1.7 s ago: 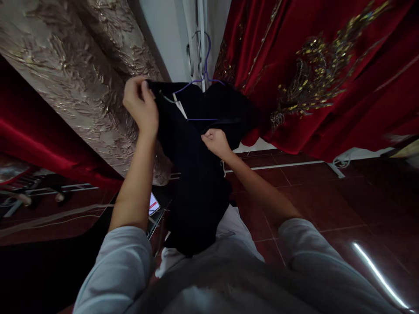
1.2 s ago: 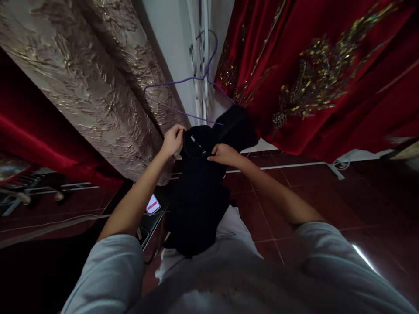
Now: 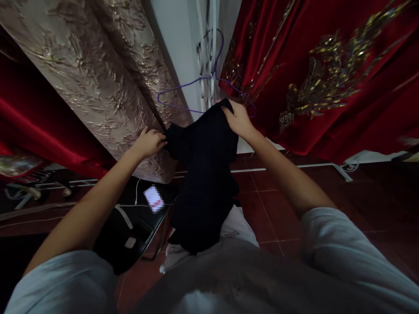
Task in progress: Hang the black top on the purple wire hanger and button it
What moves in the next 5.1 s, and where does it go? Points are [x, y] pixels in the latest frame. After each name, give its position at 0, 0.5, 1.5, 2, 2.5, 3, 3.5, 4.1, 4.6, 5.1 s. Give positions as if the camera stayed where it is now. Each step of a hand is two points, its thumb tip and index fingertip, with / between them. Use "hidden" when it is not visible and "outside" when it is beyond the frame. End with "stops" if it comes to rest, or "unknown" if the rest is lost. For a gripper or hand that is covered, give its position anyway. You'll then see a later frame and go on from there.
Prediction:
black top: [206, 170] [209, 177] [213, 159] [215, 153] [220, 141] [203, 185] [208, 156] [209, 154] [215, 152] [210, 152]
purple wire hanger: [211, 85] [211, 85] [215, 76] [214, 75] [218, 54] [192, 129] [188, 86] [209, 81] stops
left hand: [166, 145]/[164, 145] [186, 169]/[179, 172] [181, 94]/[181, 96] [178, 88]/[181, 91] [176, 93]/[172, 86] [204, 145]/[208, 146] [170, 104]/[163, 86] [199, 141]/[203, 126] [214, 151]/[212, 150] [208, 161]/[208, 157]
right hand: [222, 108]/[219, 111] [244, 115]/[245, 121] [264, 108]/[262, 106] unknown

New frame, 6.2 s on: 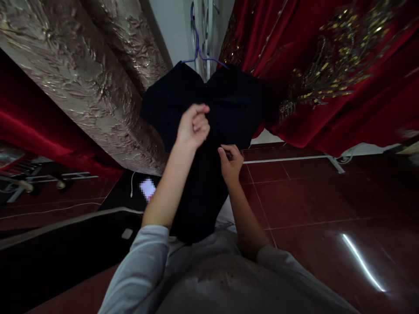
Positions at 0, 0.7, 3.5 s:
black top: [206, 147] [202, 146] [199, 159]
left hand: [200, 103]/[204, 109] [200, 75]/[195, 87] [146, 119]/[139, 127]
right hand: [220, 148]/[219, 148] [200, 78]/[203, 85] [225, 103]/[236, 107]

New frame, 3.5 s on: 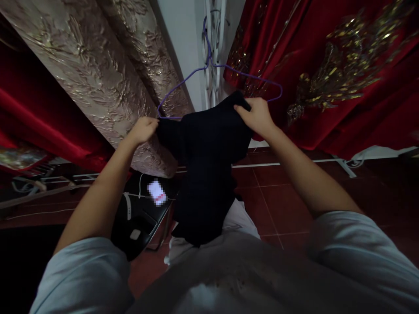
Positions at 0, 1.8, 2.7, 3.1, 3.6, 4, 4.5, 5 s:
black top: [208, 161] [219, 138] [208, 156] [211, 154] [208, 152] [214, 148] stops
purple wire hanger: [213, 77] [187, 66] [240, 69] [220, 65] [224, 72] stops
left hand: [159, 124]/[153, 131] [177, 87]/[173, 91] unknown
right hand: [235, 108]/[245, 112] [278, 47]/[243, 73] [242, 123]/[264, 87] [245, 115]/[257, 73] [212, 149]/[213, 143] [215, 158]/[219, 168] [223, 155]/[220, 165] [221, 160]/[220, 169]

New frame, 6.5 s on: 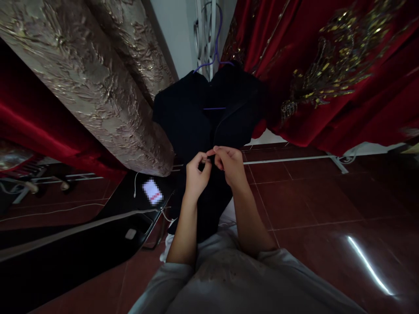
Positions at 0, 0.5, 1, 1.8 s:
right hand: [213, 147]/[207, 156] [216, 139]/[209, 147] [218, 129]/[211, 138] [221, 83]/[210, 106]

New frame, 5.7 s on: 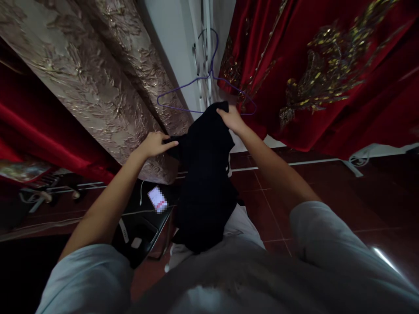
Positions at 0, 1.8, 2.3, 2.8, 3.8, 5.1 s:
black top: [206, 174] [212, 157] [220, 145] [215, 149] [205, 158] [212, 146]
purple wire hanger: [208, 85] [207, 79] [215, 62] [201, 69] [176, 83] [202, 83]
left hand: [176, 144]/[167, 149] [184, 90]/[184, 86] [196, 89]/[201, 67] [182, 92]/[188, 94] [151, 98]/[141, 82] [221, 159]/[207, 144]

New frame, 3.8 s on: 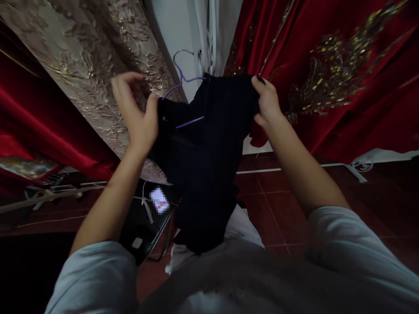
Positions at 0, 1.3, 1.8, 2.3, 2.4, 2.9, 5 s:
black top: [208, 159] [216, 148] [213, 149] [215, 150] [215, 149] [209, 148] [209, 178]
purple wire hanger: [183, 86] [207, 87] stops
left hand: [158, 100]/[150, 86] [224, 161]/[211, 146] [219, 161]/[218, 164] [220, 165]/[221, 164] [216, 161]/[216, 161] [222, 161]/[221, 162] [201, 144]/[200, 149]
right hand: [251, 73]/[246, 83] [217, 169]/[218, 163] [214, 171]/[219, 170] [222, 161]/[225, 174] [217, 156]/[218, 167] [214, 87]/[212, 101] [215, 123]/[216, 120]

